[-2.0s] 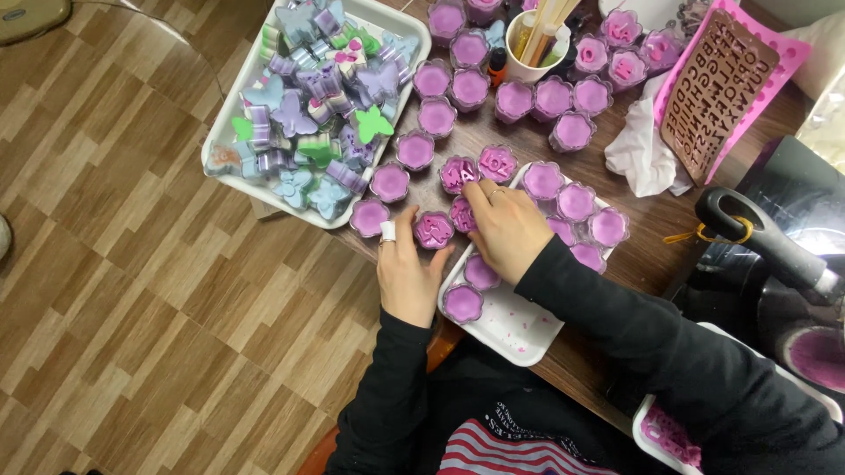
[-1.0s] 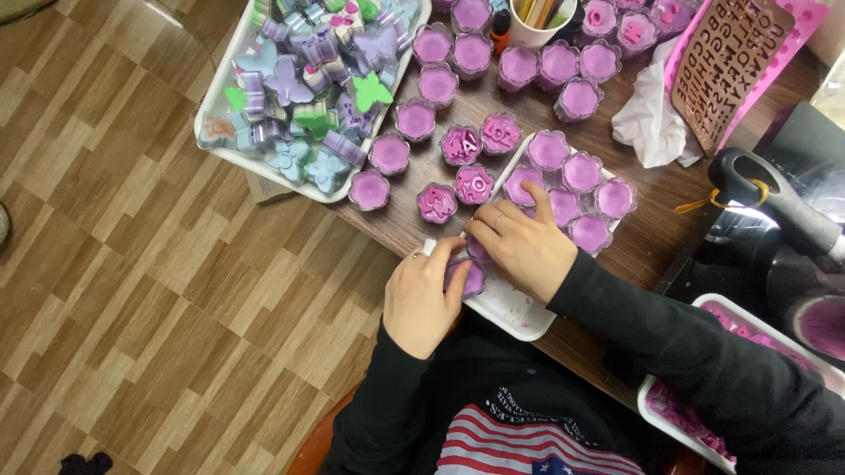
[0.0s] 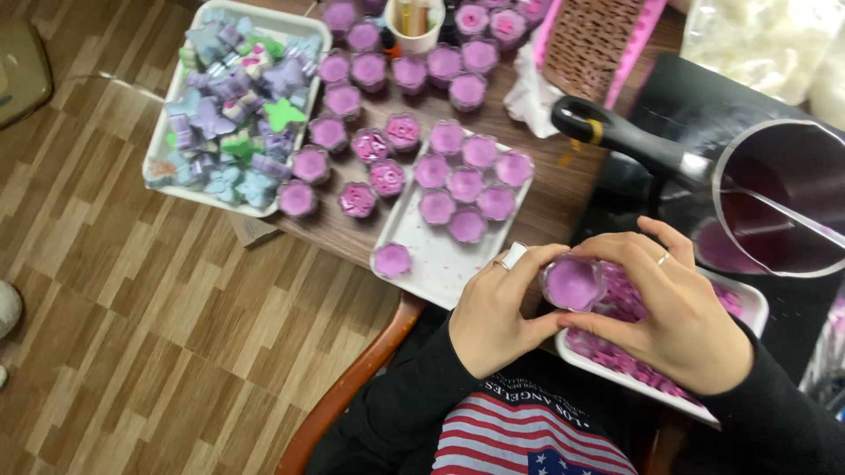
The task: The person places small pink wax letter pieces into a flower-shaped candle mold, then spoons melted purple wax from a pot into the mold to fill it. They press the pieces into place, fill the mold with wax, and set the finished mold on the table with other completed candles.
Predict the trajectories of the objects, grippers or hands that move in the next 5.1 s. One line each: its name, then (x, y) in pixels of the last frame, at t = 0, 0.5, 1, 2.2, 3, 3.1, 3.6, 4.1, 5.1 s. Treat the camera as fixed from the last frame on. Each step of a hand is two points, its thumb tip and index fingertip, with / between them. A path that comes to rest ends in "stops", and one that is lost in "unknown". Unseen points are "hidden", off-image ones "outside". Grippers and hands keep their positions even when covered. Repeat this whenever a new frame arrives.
flower-shaped cup of purple wax: (573, 284) (634, 280) (631, 258) (603, 268) (610, 273) (616, 277) (634, 284) (642, 288) (643, 290)
metal tweezers: hidden (694, 323) (676, 327) (686, 337) (716, 361) (730, 357) (734, 330) (721, 319) (751, 316)
left hand: (570, 316)/(563, 244) (635, 309)/(636, 247) (640, 290)/(627, 226) (609, 302)/(603, 238) (614, 307)/(612, 243) (618, 310)/(619, 247) (632, 319)/(638, 253) (637, 321)/(646, 255) (636, 320)/(648, 258)
right hand: (569, 323)/(582, 253) (700, 345)/(725, 298) (686, 345)/(693, 320) (673, 336)/(685, 323) (687, 347)/(699, 343) (699, 343)/(711, 335) (719, 320)/(719, 312) (708, 311)/(710, 306) (747, 310)/(748, 305)

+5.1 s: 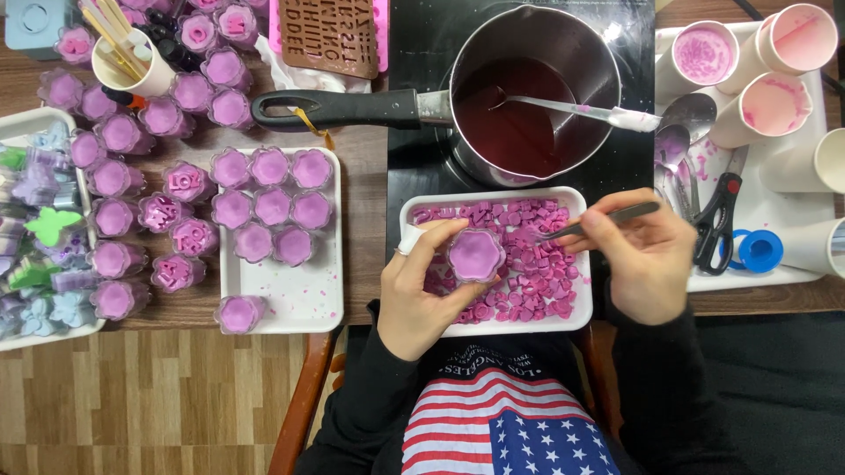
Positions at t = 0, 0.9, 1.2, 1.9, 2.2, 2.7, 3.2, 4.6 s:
flower-shaped cup of purple wax: (475, 255) (498, 271) (498, 275) (487, 269) (473, 257) (470, 256) (471, 254) (484, 260)
metal tweezers: (597, 222) (567, 253) (592, 262) (632, 261) (587, 265) (565, 284) (589, 260) (597, 244)
round pink wax letter: (531, 237) (497, 269) (497, 271) (479, 263) (463, 252) (461, 250) (461, 250) (474, 256)
left hand: (489, 283)/(464, 222) (504, 301)/(489, 235) (503, 306)/(491, 239) (501, 302)/(480, 232) (497, 290)/(468, 220) (496, 290)/(466, 220) (495, 289)/(465, 220) (503, 293)/(478, 226)
right hand: (590, 217)/(590, 211) (549, 257)/(547, 240) (569, 263)/(567, 251) (599, 255)/(608, 245) (569, 263)/(568, 255) (550, 289)/(547, 279) (567, 264)/(568, 254) (579, 251)/(580, 239)

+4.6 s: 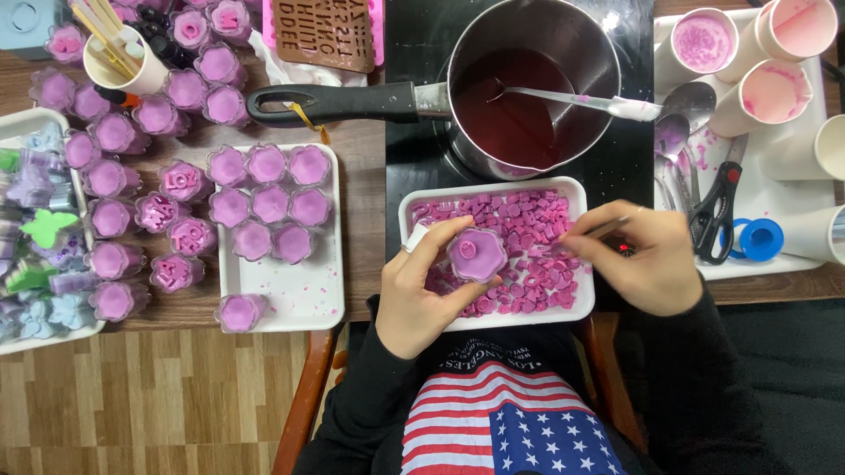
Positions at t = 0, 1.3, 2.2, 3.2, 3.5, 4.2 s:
flower-shaped cup of purple wax: (477, 253) (487, 257) (487, 260) (493, 270) (494, 270) (479, 252)
metal tweezers: (590, 235) (532, 268) (529, 273) (529, 285) (543, 284) (595, 266)
round pink wax letter: (466, 249) (476, 256) (482, 260) (482, 270) (482, 269) (467, 251)
angular purple wax letter: (548, 251) (496, 257) (496, 261) (506, 268) (507, 267) (489, 244)
left hand: (497, 286)/(470, 219) (499, 278)/(468, 228) (499, 284)/(470, 227) (503, 298)/(480, 236) (506, 296)/(480, 235) (489, 280)/(467, 217)
right hand: (573, 242)/(573, 230) (527, 269)/(539, 257) (526, 275)/(537, 271) (523, 293)/(539, 284) (539, 284)/(552, 276) (576, 261)/(581, 252)

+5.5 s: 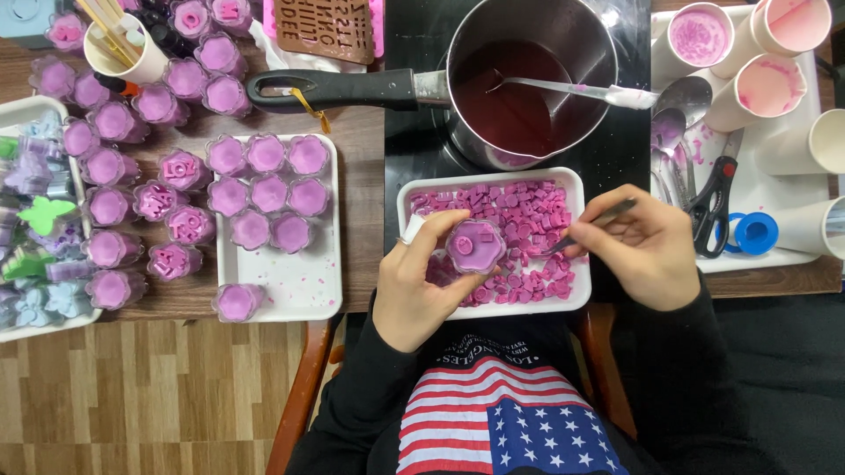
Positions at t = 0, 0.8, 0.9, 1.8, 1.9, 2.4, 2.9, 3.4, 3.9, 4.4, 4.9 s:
flower-shaped cup of purple wax: (474, 245) (489, 250) (489, 250) (493, 259) (494, 259) (496, 260) (496, 262) (494, 259) (497, 263) stops
metal tweezers: (589, 226) (559, 238) (561, 242) (552, 262) (552, 266) (560, 259) (552, 264) (550, 272) (551, 270) (558, 271) (555, 277)
round pink wax letter: (463, 245) (477, 250) (477, 251) (483, 258) (482, 258) (484, 259) (485, 261) (484, 255) (487, 259) stops
angular purple wax letter: (486, 237) (498, 242) (499, 242) (506, 251) (506, 251) (507, 250) (508, 253) (505, 249) (507, 253) stops
small bright pink wax piece: (539, 255) (495, 262) (495, 262) (497, 272) (493, 275) (491, 274) (492, 278) (497, 268) (500, 272) stops
left hand: (489, 275)/(465, 211) (492, 277)/(472, 217) (492, 276)/(471, 217) (504, 283)/(482, 223) (504, 284)/(482, 224) (506, 285)/(485, 224) (506, 289)/(487, 228) (506, 283)/(482, 223) (504, 291)/(488, 227) stops
right hand: (576, 233)/(579, 223) (548, 239)/(553, 225) (547, 243)/(553, 228) (542, 274)/(545, 259) (535, 276)/(542, 261) (537, 264)/(545, 247) (526, 281)/(534, 256) (519, 283)/(535, 260) (531, 272)/(550, 259) (548, 271)/(562, 261) (543, 278)/(559, 271)

